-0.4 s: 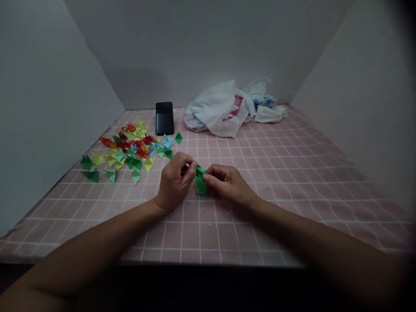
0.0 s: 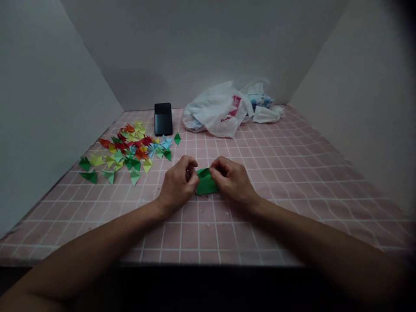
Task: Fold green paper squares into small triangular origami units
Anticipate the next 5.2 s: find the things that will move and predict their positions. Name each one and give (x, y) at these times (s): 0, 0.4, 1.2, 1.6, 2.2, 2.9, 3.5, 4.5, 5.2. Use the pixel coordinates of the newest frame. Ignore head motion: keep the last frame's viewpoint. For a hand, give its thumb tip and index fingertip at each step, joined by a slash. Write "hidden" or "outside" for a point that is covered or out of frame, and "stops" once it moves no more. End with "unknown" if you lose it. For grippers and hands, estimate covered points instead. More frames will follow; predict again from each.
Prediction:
left hand: (194, 172)/(195, 168) (199, 171)/(194, 165) (206, 170)/(205, 174) (207, 169)/(204, 174) (205, 169)/(205, 175) (204, 169)/(203, 173) (206, 172)/(202, 175) (206, 170)/(202, 175) (207, 176)/(203, 179)
right hand: (210, 168)/(213, 174) (203, 173)/(206, 174) (203, 171)/(207, 172) (201, 175)/(205, 172) (203, 169)/(206, 173) (201, 175)/(208, 175) (201, 177)/(208, 177) (202, 171)/(206, 178) (205, 171)/(209, 176)

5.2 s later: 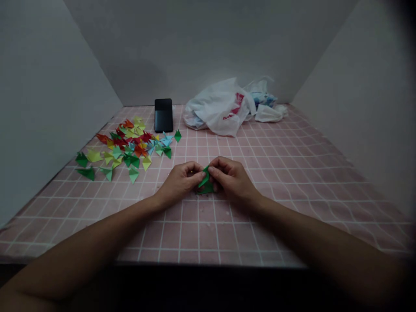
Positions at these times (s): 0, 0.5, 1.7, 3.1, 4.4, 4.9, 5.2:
left hand: (208, 174)/(204, 178) (210, 176)/(205, 180) (211, 174)/(208, 180) (202, 173)/(204, 170) (204, 168)/(195, 162) (211, 178)/(203, 163) (205, 171)/(200, 160)
right hand: (206, 169)/(210, 175) (209, 164)/(212, 173) (207, 166)/(213, 177) (211, 171)/(209, 174) (207, 171)/(215, 164) (207, 167)/(212, 170) (211, 165)/(215, 170)

